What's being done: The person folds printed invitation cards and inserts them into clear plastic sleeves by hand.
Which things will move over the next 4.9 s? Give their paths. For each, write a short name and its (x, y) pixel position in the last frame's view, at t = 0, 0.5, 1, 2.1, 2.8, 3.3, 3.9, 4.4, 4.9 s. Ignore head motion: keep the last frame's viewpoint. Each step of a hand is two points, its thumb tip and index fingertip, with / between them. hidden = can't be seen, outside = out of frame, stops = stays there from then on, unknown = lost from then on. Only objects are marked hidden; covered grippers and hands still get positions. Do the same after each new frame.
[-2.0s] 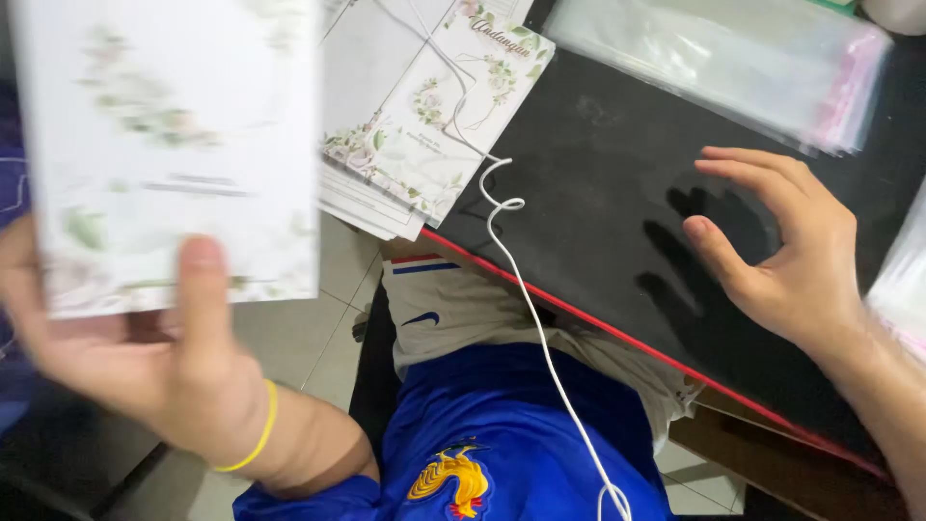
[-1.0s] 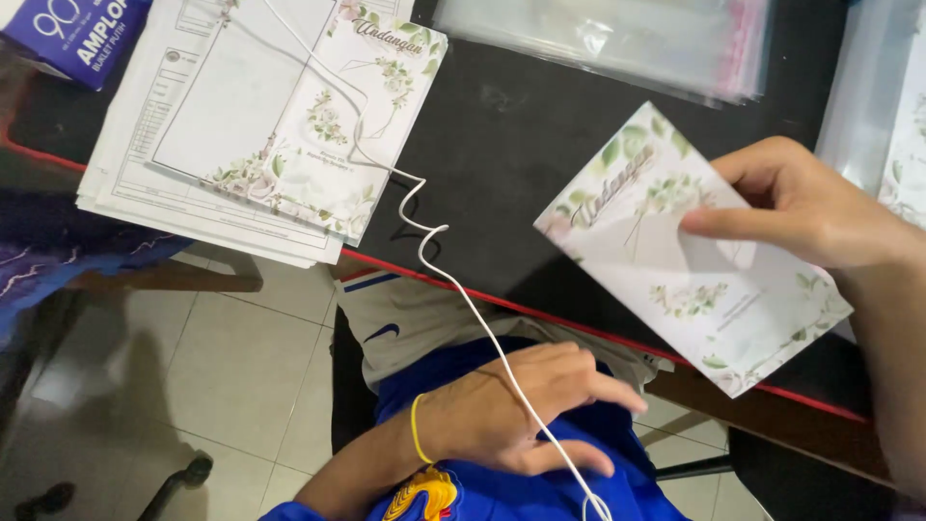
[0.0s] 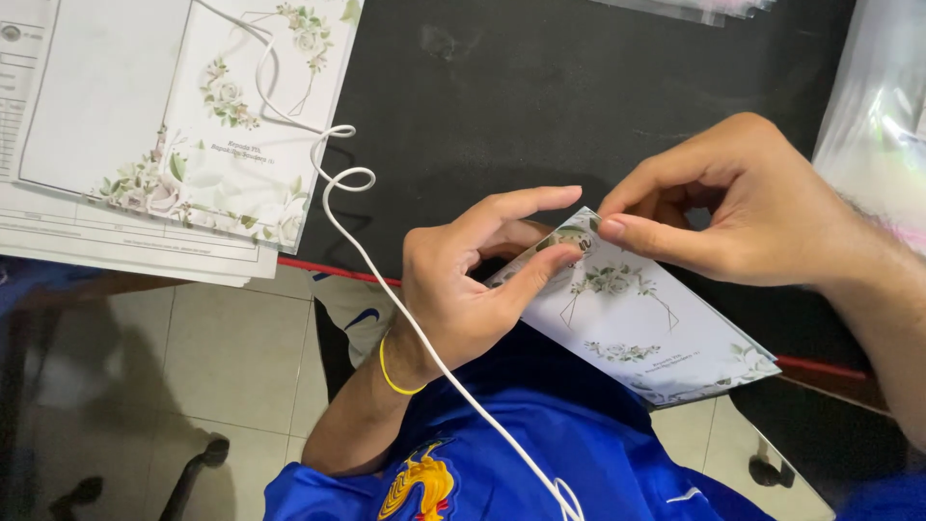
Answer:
white floral invitation card: (625, 311) (617, 308) (620, 307) (623, 221) (634, 134) (646, 130) (626, 127) (601, 125) (554, 155)
left hand: (579, 253)/(569, 195) (578, 254)/(569, 203) (581, 251)/(574, 204) (566, 241)/(497, 124) (586, 235)/(529, 122) (592, 237)/(537, 131) (598, 238)/(539, 151) (589, 234)/(535, 157) (548, 238)/(510, 135)
right hand: (600, 233)/(594, 240) (600, 230)/(595, 238) (594, 230)/(601, 235) (713, 72)/(721, 106) (760, 47)/(771, 78) unknown

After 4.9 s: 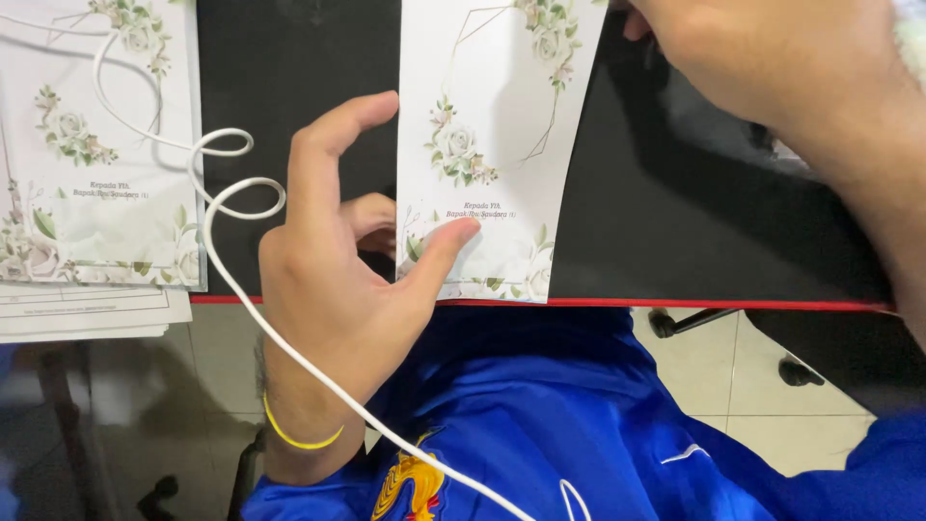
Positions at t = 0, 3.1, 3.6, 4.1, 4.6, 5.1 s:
white floral invitation card: (499, 101) (445, 117) (413, 104) (421, 120) (424, 144) (427, 139)
left hand: (468, 230)/(383, 114) (391, 276)/(440, 181) (350, 231)/(363, 179) (336, 220)/(353, 183) (306, 219)/(342, 197) (298, 221)/(350, 191)

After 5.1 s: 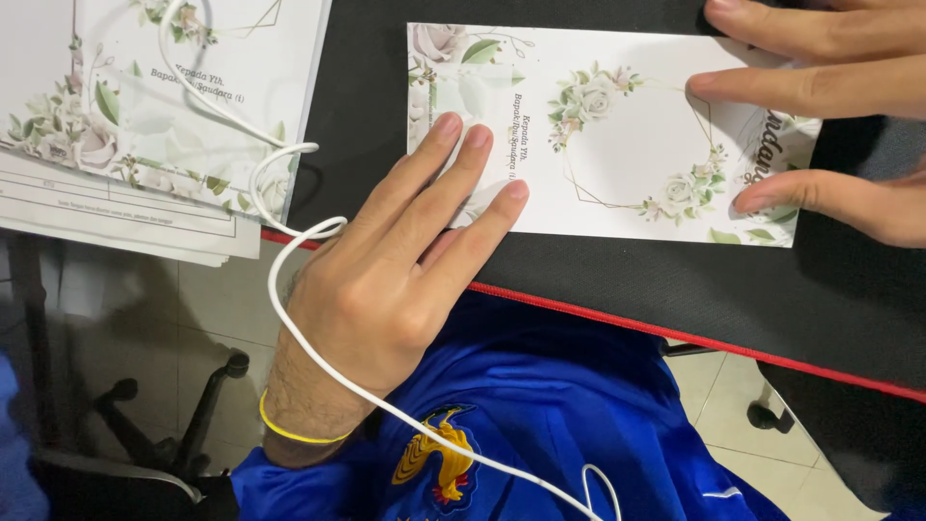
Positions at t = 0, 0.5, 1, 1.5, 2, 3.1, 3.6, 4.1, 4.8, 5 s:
left hand: (453, 201)/(521, 180) (505, 217)/(525, 188) (513, 216)/(530, 186) (508, 209)/(528, 192) (505, 215)/(530, 191) (435, 196)/(495, 163) (418, 187)/(492, 164) (430, 186)/(495, 165) (505, 205)/(493, 172) (497, 200)/(492, 171)
right hand: (750, 203)/(709, 77) (742, 220)/(701, 84) (753, 211)/(723, 29) (757, 211)/(717, 52) (754, 210)/(708, 51) unknown

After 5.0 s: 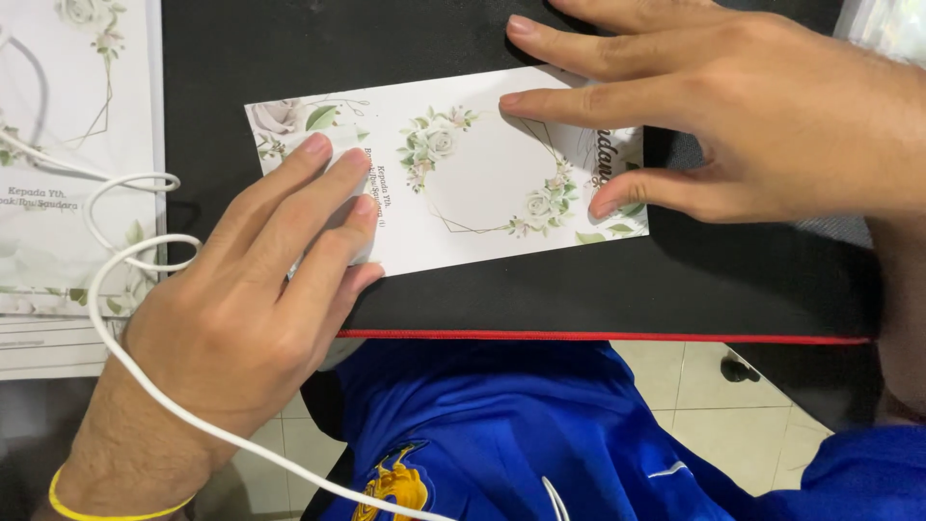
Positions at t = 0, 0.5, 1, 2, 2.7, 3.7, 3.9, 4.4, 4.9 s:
white floral invitation card: (456, 172) (456, 170) (455, 172) (467, 178) (473, 178) (465, 194) (468, 193) (473, 185) (475, 179)
left hand: (367, 239)/(356, 213) (376, 239)/(360, 213) (372, 236)/(361, 212) (326, 242)/(344, 222) (282, 264)/(345, 217) (361, 206)/(358, 192) (335, 215)/(384, 189) (376, 298)/(390, 180) (369, 298)/(385, 177)
right hand: (601, 213)/(516, 103) (600, 204)/(516, 105) (598, 203)/(516, 109) (607, 201)/(528, 98) (621, 204)/(541, 93) (611, 216)/(455, 104) (611, 217)/(448, 108) (617, 223)/(447, 104) (629, 221)/(443, 92)

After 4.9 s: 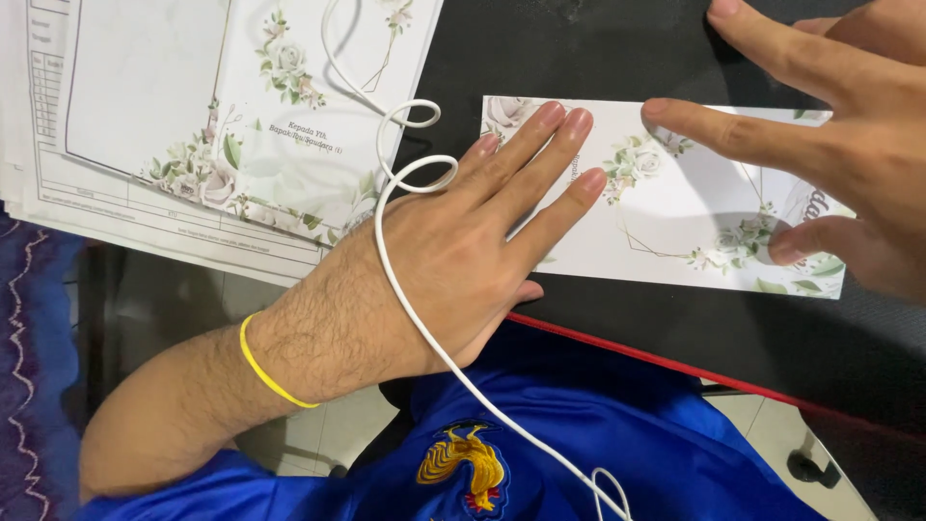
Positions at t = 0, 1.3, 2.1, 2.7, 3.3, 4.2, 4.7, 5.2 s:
left hand: (526, 280)/(596, 173) (527, 245)/(599, 205) (588, 217)/(571, 208) (587, 216)/(597, 198) (576, 250)/(628, 120) (577, 237)/(532, 80) (584, 257)/(509, 90) (585, 263)/(587, 179)
right hand: (791, 273)/(653, 105) (793, 257)/(667, 113) (785, 229)/(660, 111) (786, 259)/(661, 111) (798, 253)/(794, 116) (825, 243)/(872, 111) (818, 248)/(726, 83) (740, 237)/(616, 135)

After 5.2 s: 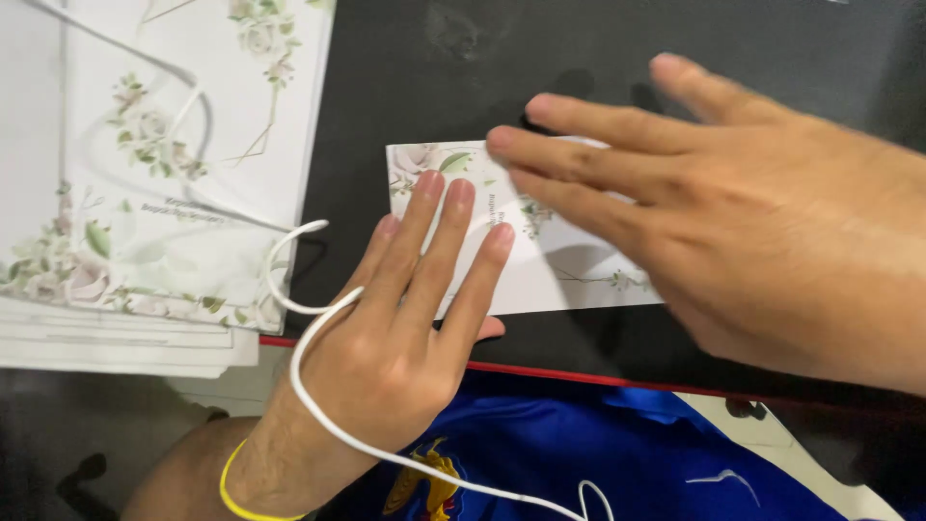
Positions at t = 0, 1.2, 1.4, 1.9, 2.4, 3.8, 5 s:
white floral invitation card: (561, 224) (544, 219) (540, 217) (543, 215) (543, 218) (550, 218) (553, 224)
left hand: (516, 309)/(504, 230) (510, 306)/(497, 219) (512, 298)/(497, 216) (451, 294)/(473, 247) (445, 294)/(472, 250) (429, 265)/(448, 229) (382, 256)/(448, 232)
right hand: (655, 261)/(528, 177) (610, 290)/(525, 197) (604, 283)/(523, 195) (599, 275)/(524, 194) (600, 274)/(523, 195) (603, 277)/(523, 197) (573, 304)/(540, 213)

